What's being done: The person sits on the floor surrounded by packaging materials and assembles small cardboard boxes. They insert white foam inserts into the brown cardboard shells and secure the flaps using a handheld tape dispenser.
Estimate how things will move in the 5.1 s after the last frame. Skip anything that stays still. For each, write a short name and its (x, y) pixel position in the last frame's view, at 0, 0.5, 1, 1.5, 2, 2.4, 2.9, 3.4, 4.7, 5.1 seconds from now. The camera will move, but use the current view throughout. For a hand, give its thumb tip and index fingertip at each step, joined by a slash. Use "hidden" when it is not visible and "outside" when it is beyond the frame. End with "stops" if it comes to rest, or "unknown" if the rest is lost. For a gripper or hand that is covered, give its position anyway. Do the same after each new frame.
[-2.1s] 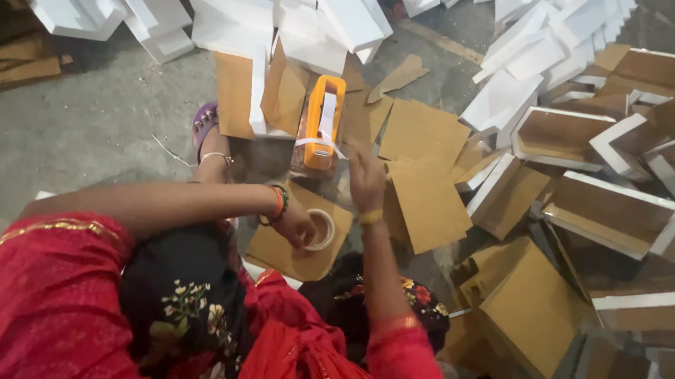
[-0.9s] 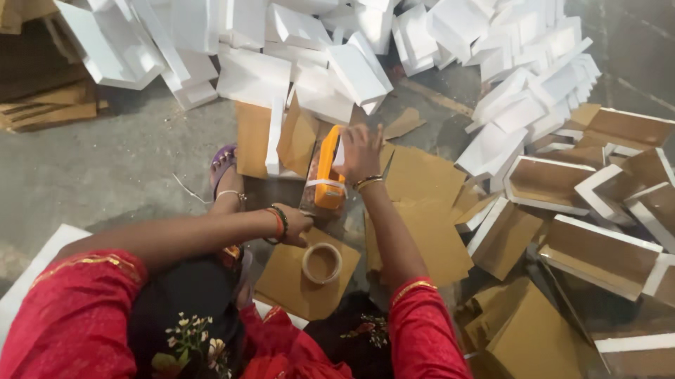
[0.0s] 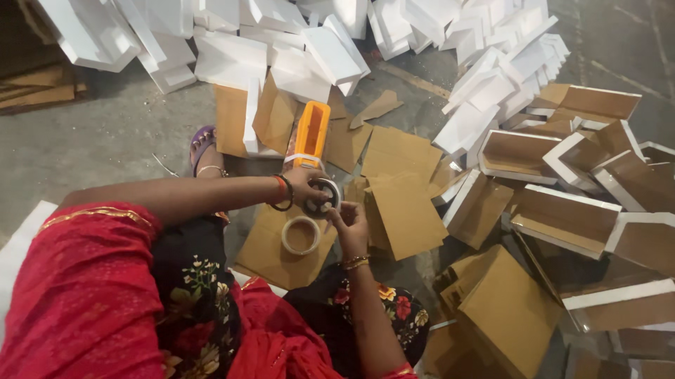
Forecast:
clear tape roll: (301, 236) (301, 236) (301, 236) (301, 236) (301, 236) (301, 236) (301, 236) (301, 236) (301, 236) (321, 220)
used-up white tape roll: (322, 197) (322, 204) (324, 201) (320, 202) (327, 201) (324, 202) (322, 207) (317, 219) (493, 179) (493, 179)
black plastic tape spool: (320, 197) (322, 205) (323, 202) (314, 203) (321, 203) (318, 203) (312, 209) (309, 220) hidden hidden
left hand: (325, 198)/(328, 181) (322, 201)/(317, 194) (318, 198)/(310, 187) (311, 200)/(313, 185) (314, 200)/(316, 184) (311, 204)/(312, 187) (309, 213)/(312, 195) (312, 221)/(310, 202) (329, 176)/(336, 169) (320, 221)/(326, 206)
right hand: (333, 210)/(339, 205) (332, 208)/(328, 208) (332, 205)/(326, 201) (320, 211)/(323, 200) (323, 210)/(334, 204) (319, 211)/(328, 208) (315, 216)/(323, 217) (309, 224)/(314, 226) (327, 219)/(333, 207) (330, 218)/(325, 218)

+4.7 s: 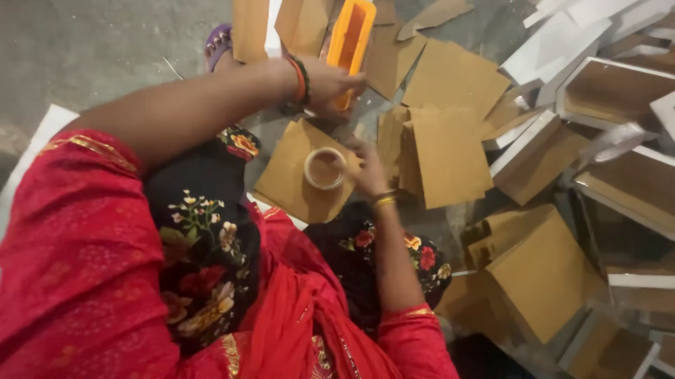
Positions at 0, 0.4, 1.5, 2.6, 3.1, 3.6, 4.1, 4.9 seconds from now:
clear tape roll: (326, 168) (328, 164) (365, 171) (374, 159) (380, 159) (366, 162) (362, 167) (351, 165)
left hand: (342, 112)/(352, 104) (327, 165)/(337, 148) (370, 172)/(386, 147) (374, 178)/(382, 129) (360, 181)/(396, 123) (386, 159)/(370, 168) (365, 176)/(374, 175) (360, 172)/(368, 174)
right hand: (337, 162)/(346, 148) (340, 162)/(335, 160) (397, 175)/(393, 156) (410, 166)/(418, 145) (405, 171)/(419, 158) (396, 176)/(416, 164) (411, 180)/(411, 161) (403, 166)/(390, 153)

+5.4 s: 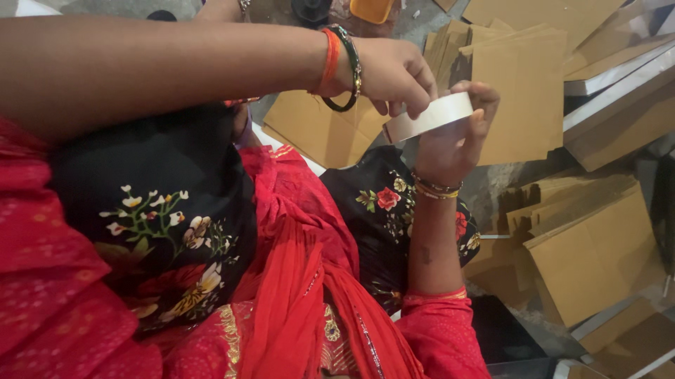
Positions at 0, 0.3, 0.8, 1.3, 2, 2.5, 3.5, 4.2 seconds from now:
clear tape roll: (428, 117) (428, 118) (429, 119) (437, 119) (436, 110) (417, 121) (437, 135) (431, 131)
left hand: (420, 112)/(424, 118) (424, 114)/(425, 117) (440, 112)/(429, 117) (432, 127)/(449, 119) (417, 117)/(451, 115) (438, 112)/(430, 123) (415, 153)/(458, 99) (423, 140)/(465, 120)
right hand: (484, 112)/(477, 88) (483, 111)/(472, 87) (485, 111)/(467, 90) (484, 125)/(480, 115) (482, 109)/(470, 90) (484, 108)/(447, 110) (475, 103)/(451, 85) (475, 104)/(439, 76)

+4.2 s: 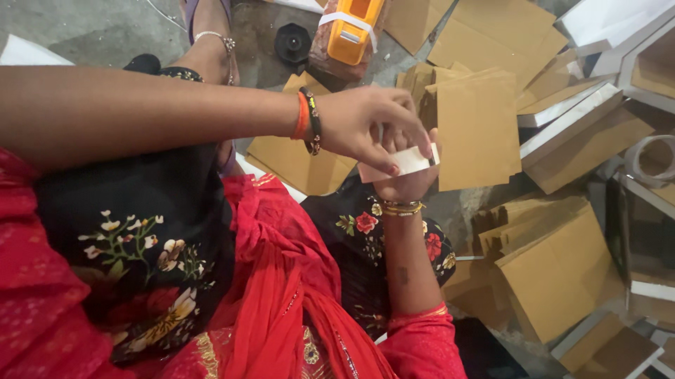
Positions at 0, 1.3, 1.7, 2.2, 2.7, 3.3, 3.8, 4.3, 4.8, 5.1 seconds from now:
clear tape roll: (399, 162) (453, 143) (460, 138) (455, 132) (453, 105) (353, 105) outside outside outside outside
tape roll with printed label: hidden hidden hidden hidden hidden hidden hidden outside outside (2, 107)
left hand: (390, 170)/(424, 152) (396, 140)/(398, 135) (399, 103)/(404, 101) (409, 84)/(421, 71) outside (3, 181)/outside outside outside outside outside
right hand: (436, 138)/(403, 115) (462, 139)/(453, 130) (473, 145)/(467, 140) (471, 135)/(460, 130) (478, 117)/(457, 102) (372, 84)/(366, 86) outside outside outside outside

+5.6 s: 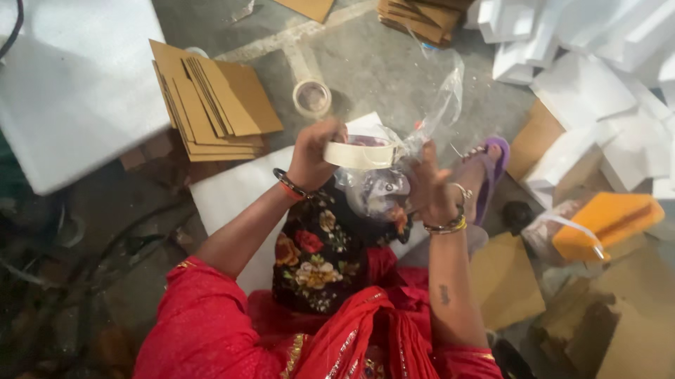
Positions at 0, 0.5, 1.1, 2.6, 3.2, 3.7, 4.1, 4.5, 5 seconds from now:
black plastic tape spool: (517, 216) (517, 216) (517, 216) (517, 216) (517, 216) (517, 216) (517, 216) (498, 242) (510, 325)
clear tape roll: (360, 153) (346, 188) (185, 162) (374, 231) (462, 342) outside outside outside outside
tape roll with printed label: (380, 193) (306, 167) stops
clear plastic wrapper: (406, 153) (448, 162) (469, 194) (398, 174) stops
left hand: (350, 148)/(339, 143) (336, 188)/(331, 188) (178, 158)/(159, 159) (367, 222)/(365, 217) (469, 319)/(462, 319) outside/(497, 375) (509, 341)/(516, 339) (481, 241)/(512, 229) (497, 349)/(500, 307)
right hand: (445, 169)/(415, 132) (453, 175)/(456, 168) (455, 221)/(466, 204) (419, 281)/(445, 256) outside/(491, 318) outside outside outside outside

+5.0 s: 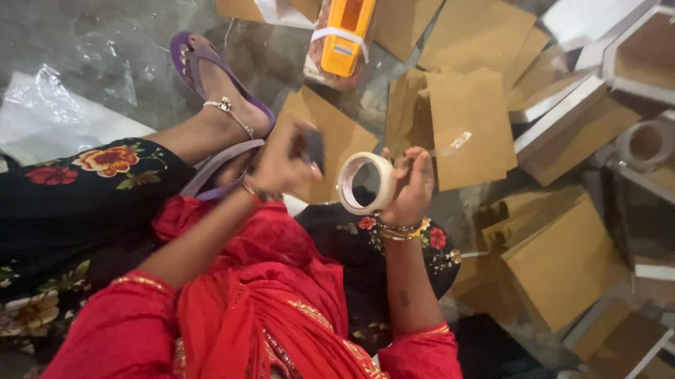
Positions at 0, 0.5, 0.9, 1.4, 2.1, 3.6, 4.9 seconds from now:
black plastic tape spool: (311, 151) (350, 183) (357, 183) (365, 185) (357, 184) (348, 150) (347, 156)
clear tape roll: (367, 183) (370, 186) (374, 183) (373, 185) (369, 184) (356, 148) (353, 153)
left hand: (325, 176)/(315, 131) (365, 208)/(357, 154) (364, 203)/(357, 154) (354, 213)/(362, 161) (361, 221)/(368, 158) (336, 157)/(347, 118) (337, 162)/(347, 120)
right hand: (430, 157)/(412, 156) (423, 170)/(401, 170) (432, 169)/(414, 168) (442, 164)/(427, 164) (434, 162)/(417, 164) (399, 167)/(387, 128) (359, 173)/(371, 143)

